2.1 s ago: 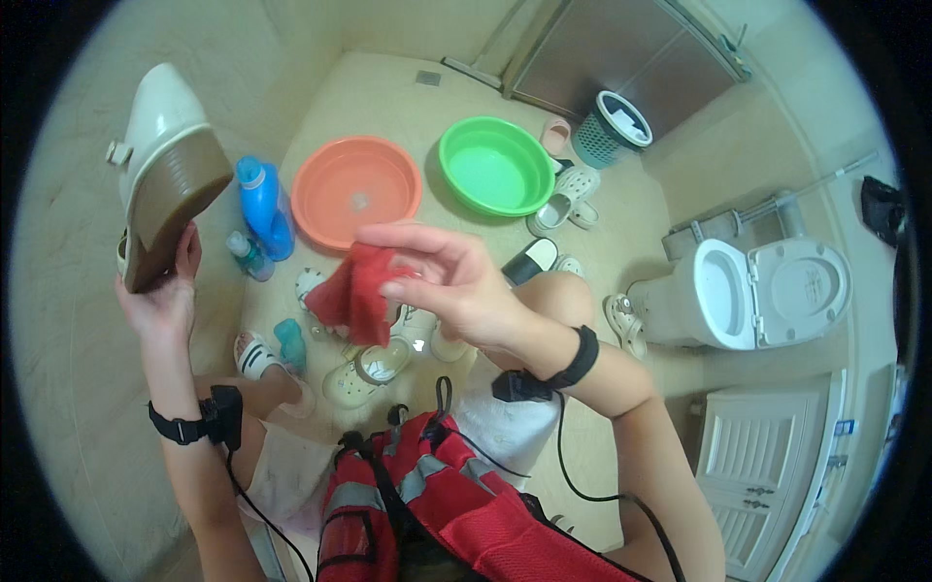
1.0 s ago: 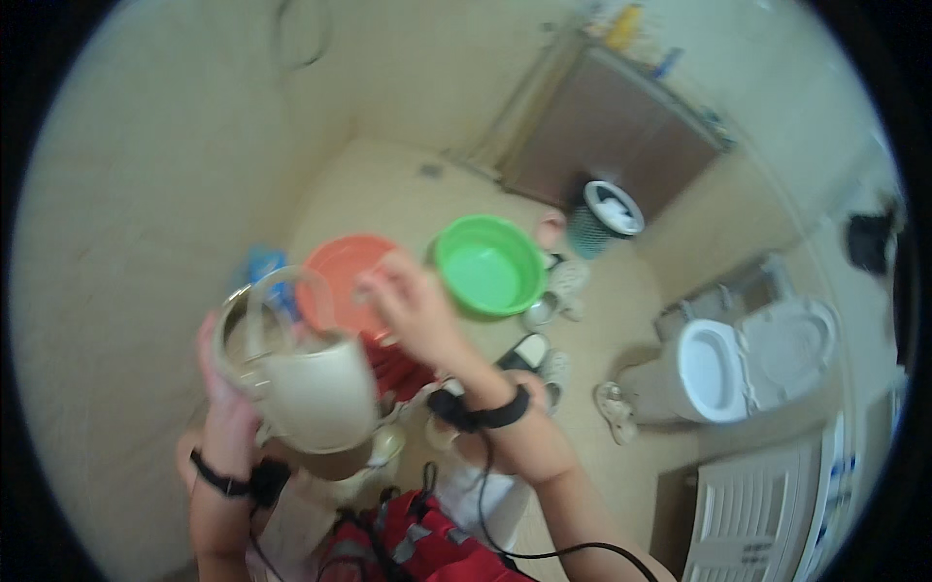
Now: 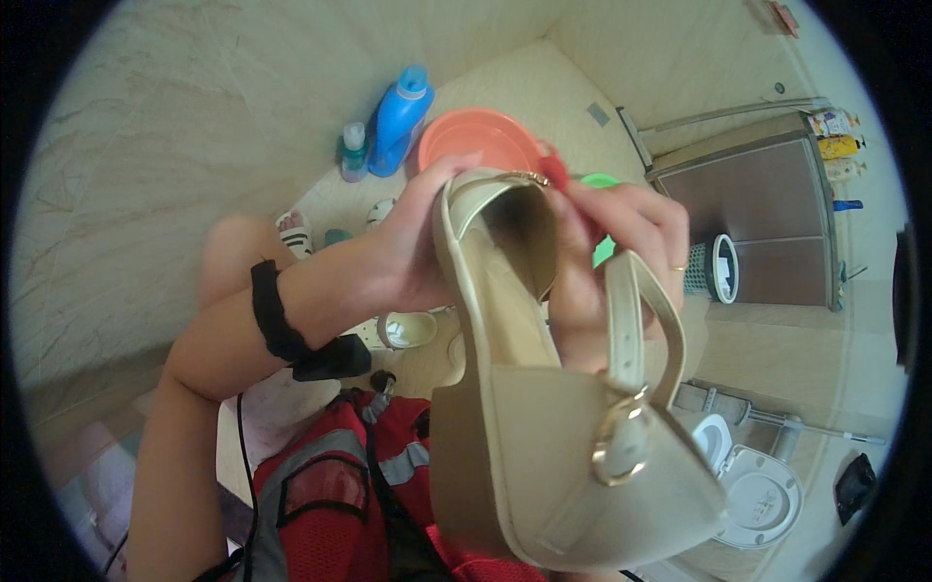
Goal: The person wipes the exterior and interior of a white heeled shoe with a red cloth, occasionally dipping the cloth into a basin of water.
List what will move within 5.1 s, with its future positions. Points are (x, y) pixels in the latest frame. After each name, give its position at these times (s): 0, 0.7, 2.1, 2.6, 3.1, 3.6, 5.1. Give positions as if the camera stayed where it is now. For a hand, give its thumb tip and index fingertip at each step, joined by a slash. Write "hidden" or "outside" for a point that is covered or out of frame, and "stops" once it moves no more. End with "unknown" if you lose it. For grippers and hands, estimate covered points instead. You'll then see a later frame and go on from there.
white heeled shoe with gold chain: (539, 386) (499, 340) (491, 311) (433, 287) (453, 293) (452, 305) (568, 152)
red cloth: (555, 172) (424, 304) (539, 302) (514, 278) (565, 280) (566, 201) (597, 254)
left hand: (489, 154)/(542, 190) (450, 146)/(506, 184) (494, 190)/(541, 217) (400, 113)/(492, 168) (446, 125)/(523, 196) (445, 108)/(546, 182) (556, 111)/(577, 72)
right hand: (550, 196)/(580, 191) (519, 310)/(473, 238) (489, 295)/(566, 197) (456, 310)/(496, 199) (606, 251)/(598, 195) (594, 237)/(546, 201) (711, 355)/(549, 137)

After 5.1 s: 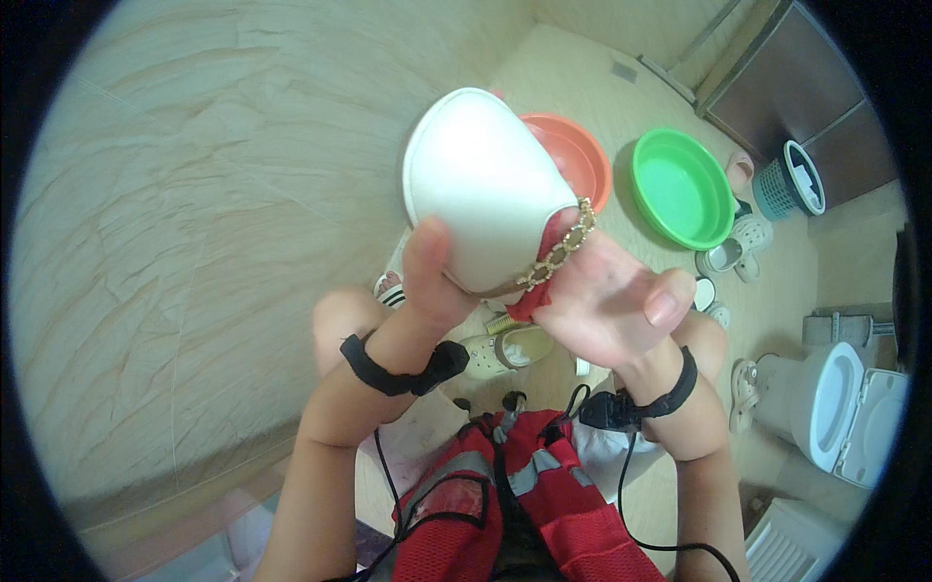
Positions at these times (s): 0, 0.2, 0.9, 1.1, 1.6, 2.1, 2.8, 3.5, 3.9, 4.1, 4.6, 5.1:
white heeled shoe with gold chain: (492, 196) (483, 206) (495, 232) (522, 244) (540, 258) (528, 265) (538, 285) (524, 304) (535, 255) (537, 247) (524, 251) (550, 277)
red cloth: (542, 269) (537, 285) (633, 198) (581, 179) (611, 203) (590, 229) (577, 244) (563, 292) (510, 344) (539, 331) (562, 290) (598, 233)
left hand: (418, 211)/(492, 107) (384, 237)/(492, 102) (419, 254)/(476, 142) (472, 279)/(514, 154) (538, 319)/(542, 162) (541, 348)/(541, 183) (564, 338)/(567, 204) (557, 367)/(572, 215) (551, 338)/(551, 176) (560, 326)/(559, 168) (541, 296)/(554, 178) (546, 307)/(578, 202)
right hand: (689, 321)/(490, 182) (653, 376)/(494, 188) (656, 197)/(647, 148) (596, 217)/(584, 151) (617, 216)/(616, 172) (601, 261)/(593, 211) (618, 247)/(591, 205) (605, 308)/(580, 255) (571, 370)/(543, 315) (589, 355)/(571, 297) (611, 285)/(589, 239) (617, 219)/(610, 188)

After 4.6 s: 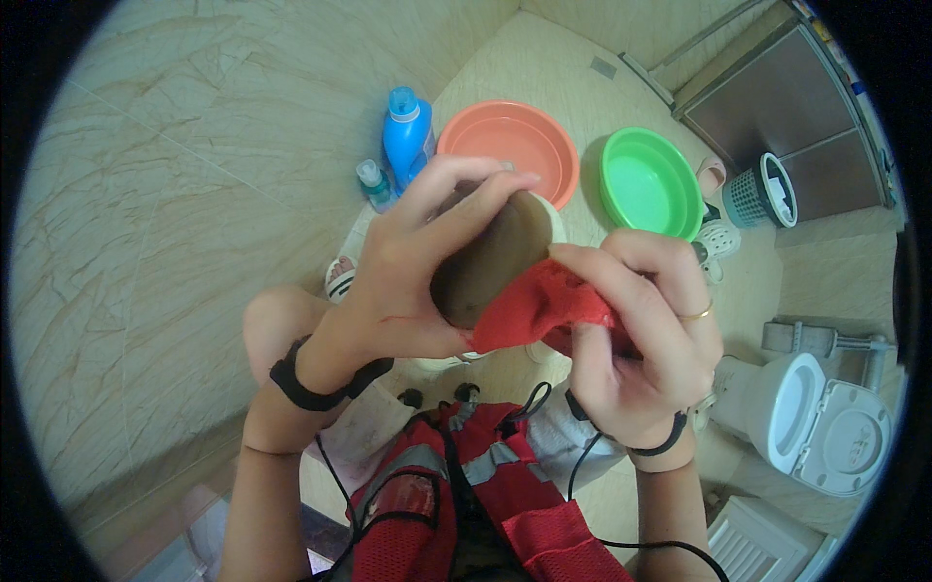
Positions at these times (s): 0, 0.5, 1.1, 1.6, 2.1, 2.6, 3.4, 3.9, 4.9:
white heeled shoe with gold chain: (498, 259) (523, 288) (513, 302) (474, 226) (475, 271) (493, 282) (436, 275) (409, 279) (436, 277)
red cloth: (542, 308) (581, 243) (532, 257) (452, 294) (597, 226) (600, 174) (506, 249) (563, 263) (487, 225)
left hand: (512, 308)/(542, 180) (514, 318)/(564, 209) (528, 328)/(543, 213) (483, 279)/(485, 138) (508, 327)/(509, 163) (447, 167)/(512, 173) (365, 139)/(443, 142) (302, 151)/(381, 134) (357, 141)/(435, 134)
right hand: (593, 304)/(579, 256) (602, 230)/(600, 197) (591, 275)/(577, 217) (514, 344)/(474, 310) (626, 199)/(611, 158) (611, 169)/(588, 117) (513, 264)/(506, 251) (628, 179)/(627, 178) (495, 293)/(482, 260)

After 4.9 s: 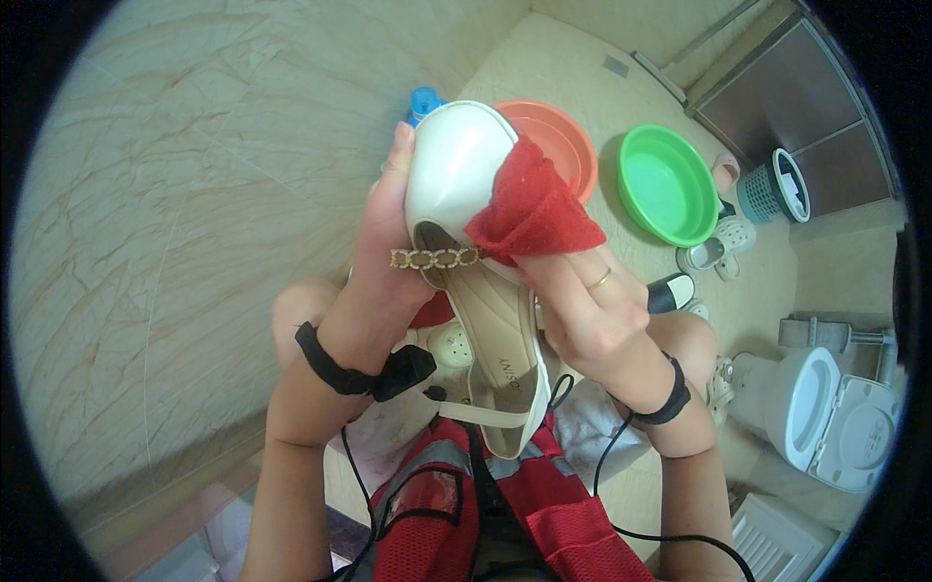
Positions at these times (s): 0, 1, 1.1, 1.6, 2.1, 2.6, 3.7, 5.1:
white heeled shoe with gold chain: (475, 266) (516, 290) (518, 288) (590, 284) (532, 313) (519, 316) (542, 295) (569, 256)
red cloth: (530, 211) (566, 161) (573, 163) (669, 148) (588, 204) (542, 199) (601, 205) (612, 176)
left hand: (393, 128)/(471, 123) (526, 180)/(538, 196) (520, 174)/(543, 196) (552, 371)/(594, 298) (553, 351)/(569, 292) (541, 299)/(555, 249) (516, 301)/(534, 222) (509, 281)/(550, 200)
right hand: (537, 280)/(528, 245) (576, 210)/(564, 180) (574, 205)/(567, 177) (711, 176)/(700, 148) (605, 263)/(591, 240) (562, 259)/(544, 238) (557, 223)/(591, 169) (675, 196)/(660, 156)

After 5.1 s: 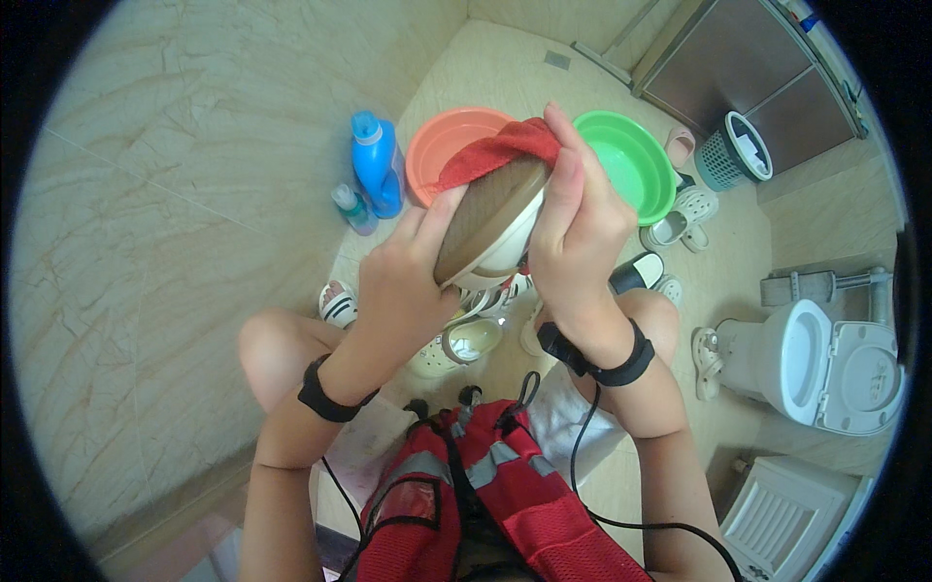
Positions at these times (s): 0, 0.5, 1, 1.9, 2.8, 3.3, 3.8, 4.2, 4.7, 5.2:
white heeled shoe with gold chain: (488, 240) (507, 242) (480, 274) (476, 273) (458, 289) (427, 292) (395, 247) (398, 226) (405, 219) (444, 258)
red cloth: (502, 150) (504, 165) (586, 253) (443, 180) (549, 126) (522, 149) (546, 130) (568, 114) (527, 102) (543, 188)
left hand: (435, 275)/(458, 188) (463, 290)/(476, 205) (476, 351)/(505, 293) (483, 321)/(493, 278) (426, 277)/(511, 304) (393, 244)/(478, 275) (321, 225)/(442, 277) (335, 202)/(472, 235) (361, 214)/(454, 223) (424, 257)/(484, 283)
right hand: (569, 153)/(552, 120) (566, 121)/(520, 117) (581, 130)/(580, 166) (527, 165)/(506, 148) (555, 168)/(557, 134) (513, 190)/(515, 164) (454, 258)/(447, 229) (614, 113)/(576, 69) (563, 158)/(527, 100) (559, 144)/(521, 106)

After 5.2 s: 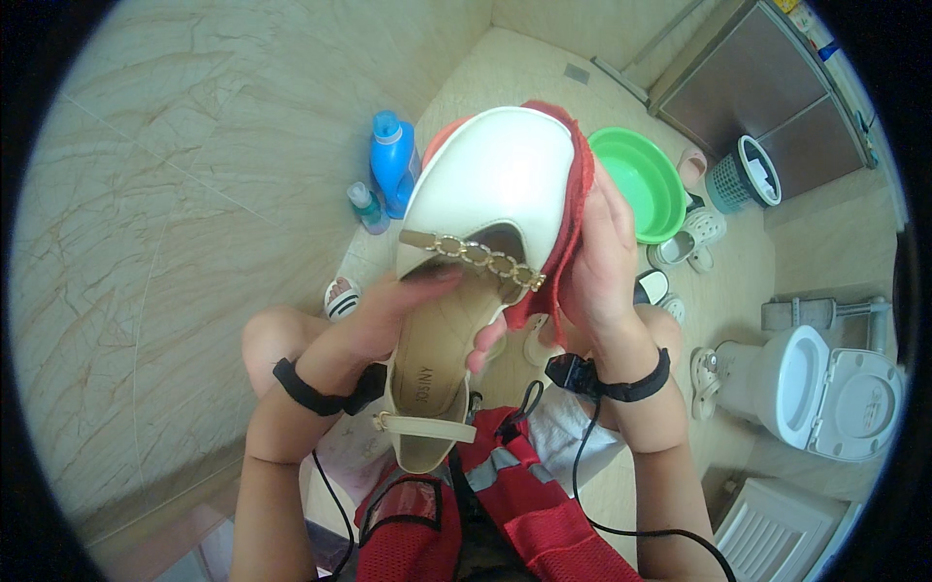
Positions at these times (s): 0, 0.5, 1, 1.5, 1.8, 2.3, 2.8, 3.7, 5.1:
white heeled shoe with gold chain: (470, 269) (495, 303) (508, 333) (502, 291) (489, 276) (486, 244) (488, 308) (493, 342) (507, 295)
red cloth: (571, 211) (579, 174) (536, 228) (572, 129) (582, 120) (606, 150) (570, 166) (514, 251) (612, 161)
left hand: (453, 267)/(506, 295) (487, 315)/(510, 310) (494, 333)/(515, 324) (478, 304)/(526, 293) (436, 281)/(525, 295) (458, 252)/(545, 290) (474, 320)/(497, 288) (482, 355)/(499, 350) (480, 328)/(535, 329)
right hand: (591, 171)/(556, 129) (615, 194)/(574, 179) (579, 236)/(535, 224) (653, 159)/(566, 121) (637, 181)/(568, 98) (623, 198)/(563, 118) (623, 189)/(558, 184) (559, 256)/(545, 275) (639, 223)/(593, 167)

